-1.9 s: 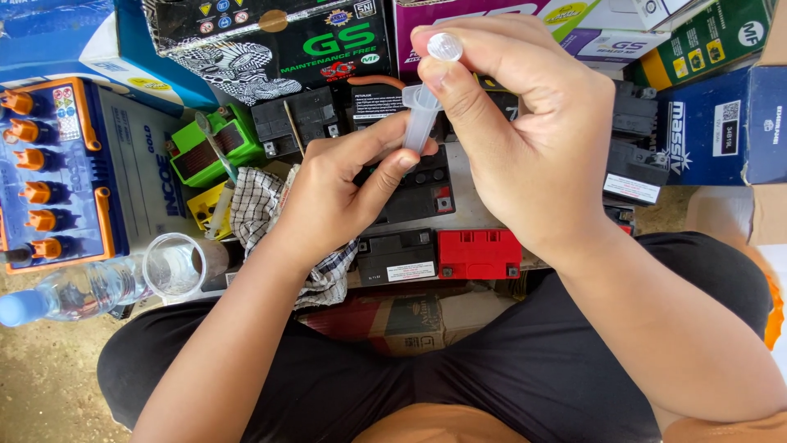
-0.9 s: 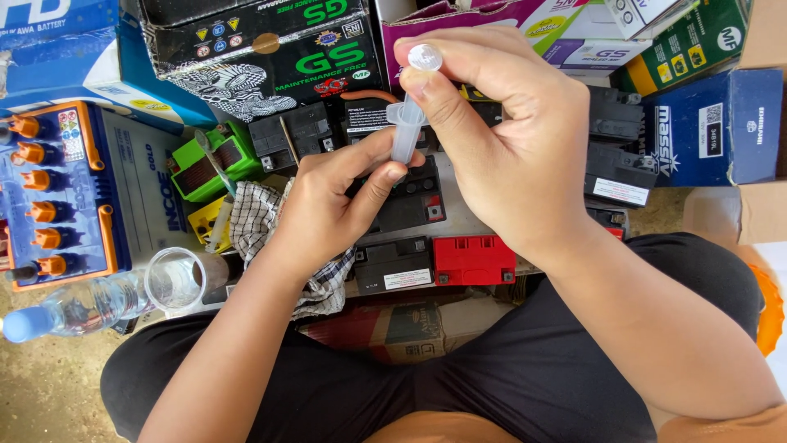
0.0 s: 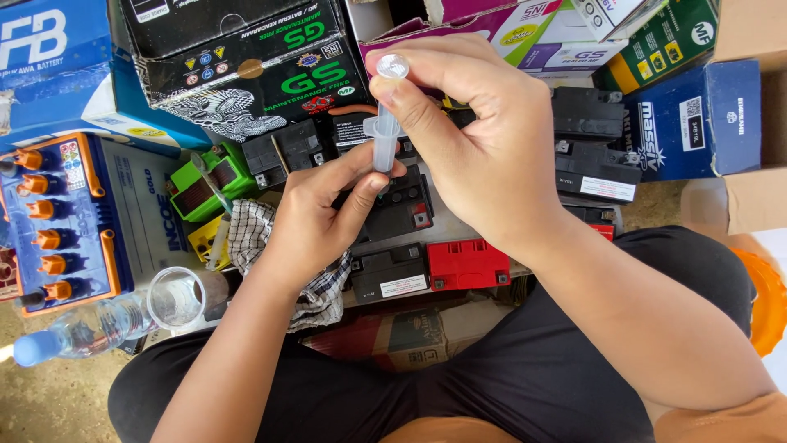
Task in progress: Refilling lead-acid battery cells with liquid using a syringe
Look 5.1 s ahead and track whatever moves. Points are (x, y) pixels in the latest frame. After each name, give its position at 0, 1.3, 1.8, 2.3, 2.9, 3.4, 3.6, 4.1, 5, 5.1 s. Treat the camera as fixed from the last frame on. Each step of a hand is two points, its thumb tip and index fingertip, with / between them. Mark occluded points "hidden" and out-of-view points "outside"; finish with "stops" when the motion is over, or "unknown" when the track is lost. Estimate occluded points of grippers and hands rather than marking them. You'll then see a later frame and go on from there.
right hand: (382, 91)/(380, 59) (378, 83)/(371, 52) (382, 80)/(375, 52) (388, 77)/(380, 44) (390, 72)/(384, 38) (394, 67)/(391, 42) (396, 68)/(392, 40) (396, 63)/(390, 35) (402, 56)/(399, 27) (404, 57)/(398, 30)

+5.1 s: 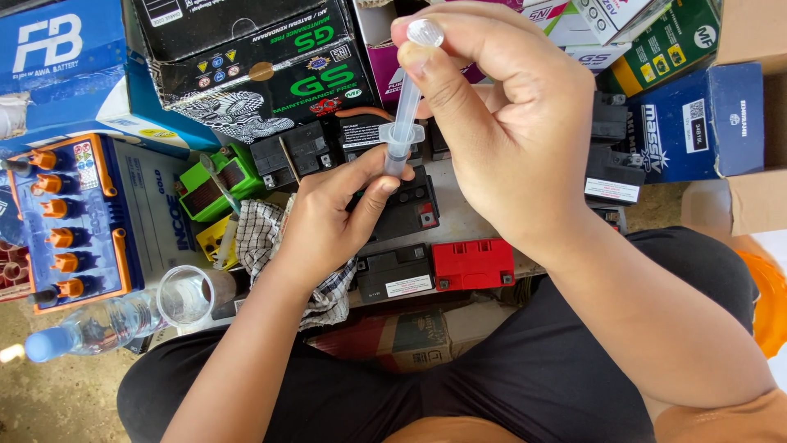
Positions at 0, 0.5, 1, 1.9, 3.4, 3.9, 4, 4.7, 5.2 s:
clear plastic syringe with needle: (401, 137) (401, 129) (437, 124) (314, 312) (250, 371) (253, 368) (254, 368) (255, 365) (249, 368)
left hand: (395, 182)/(402, 158) (391, 180)/(395, 144) (368, 178)/(360, 129) (276, 321)/(308, 294) (233, 348)/(240, 349) stops
right hand: (413, 58)/(408, 30) (415, 65)/(402, 45) (526, 43)/(500, 22) (407, 360)/(375, 318) outside/(250, 376) outside/(265, 369) outside/(266, 368) outside/(268, 362) outside/(256, 369)

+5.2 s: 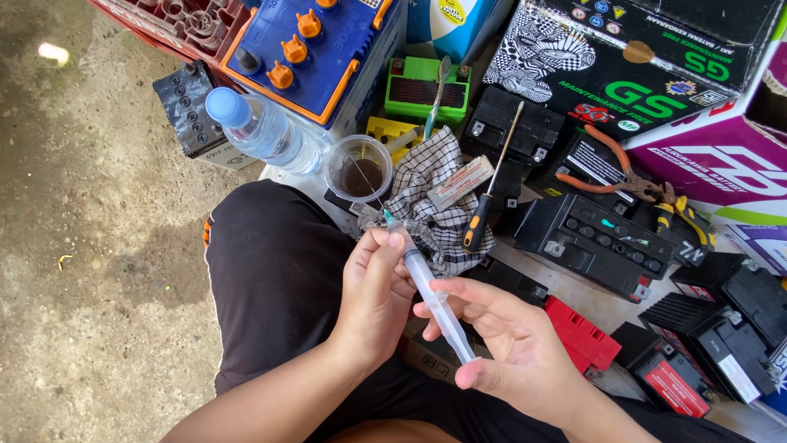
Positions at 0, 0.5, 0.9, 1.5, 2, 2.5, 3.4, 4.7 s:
right hand: (460, 376)/(434, 288) (460, 374)/(436, 284) (456, 371)/(437, 283) (452, 365)/(437, 283) (449, 362)/(439, 284) (443, 356)/(434, 283) (443, 346)/(435, 283) (443, 339)/(435, 287)

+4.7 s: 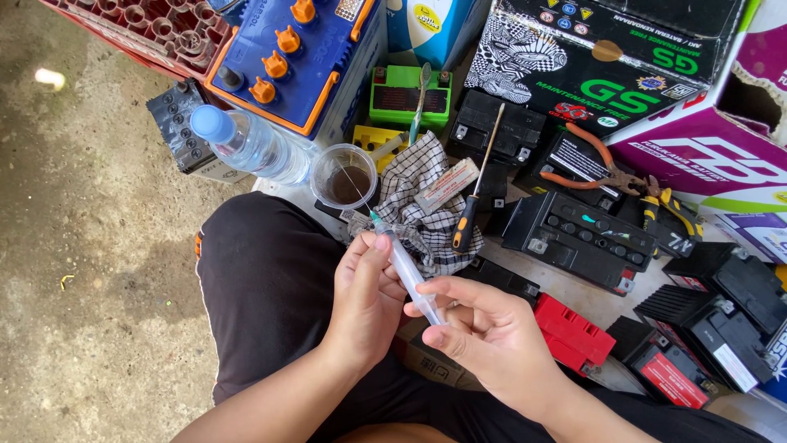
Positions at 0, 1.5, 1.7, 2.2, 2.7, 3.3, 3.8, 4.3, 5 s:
clear plastic syringe with needle: (408, 273) (409, 271) (409, 271) (407, 269) (411, 268) (452, 235) outside outside (758, 242)
left hand: (379, 243)/(385, 252) (382, 245)/(384, 254) (381, 245)/(385, 254) (381, 244)/(386, 253) (384, 243)/(387, 252) (396, 248)/(415, 242) (455, 299)/(456, 282) (581, 242)/(584, 230) (617, 209)/(622, 200)
right hand: (430, 341)/(421, 290) (428, 333)/(423, 288) (428, 331)/(424, 289) (428, 328)/(424, 287) (430, 326)/(426, 285) (478, 302)/(479, 256) outside outside outside

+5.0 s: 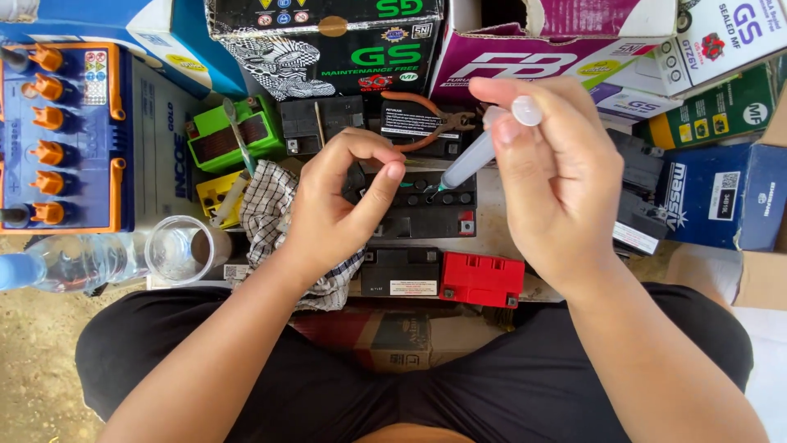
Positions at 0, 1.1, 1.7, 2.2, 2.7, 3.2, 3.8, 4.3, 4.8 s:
clear plastic syringe with needle: (480, 153) (447, 162) (443, 157) (447, 155) (449, 152) (451, 151) stops
left hand: (396, 171)/(392, 162) (433, 190)/(443, 158) (434, 188)/(445, 148) (440, 189)/(445, 159) (443, 185)/(448, 160) stops
right hand: (501, 121)/(482, 88) (444, 153)/(433, 114) (443, 142)/(427, 116) (447, 140)/(434, 111) (445, 136)/(438, 109) (450, 133)/(443, 105) (455, 135)/(451, 107) stops

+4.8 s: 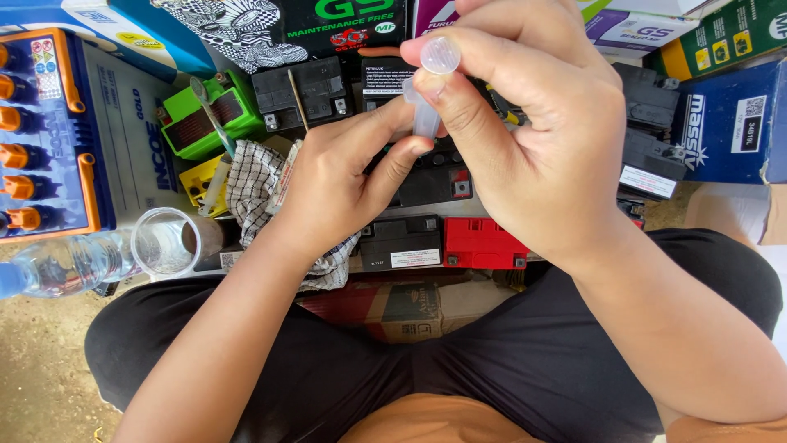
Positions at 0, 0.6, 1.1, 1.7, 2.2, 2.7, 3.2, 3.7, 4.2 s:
right hand: (421, 76)/(415, 41) (424, 74)/(418, 39) (426, 64)/(418, 33) (429, 65)/(421, 34) (435, 63)/(427, 32) (434, 59)/(433, 25) (439, 49)/(442, 14) (439, 44)/(441, 13) (441, 50)/(446, 15)

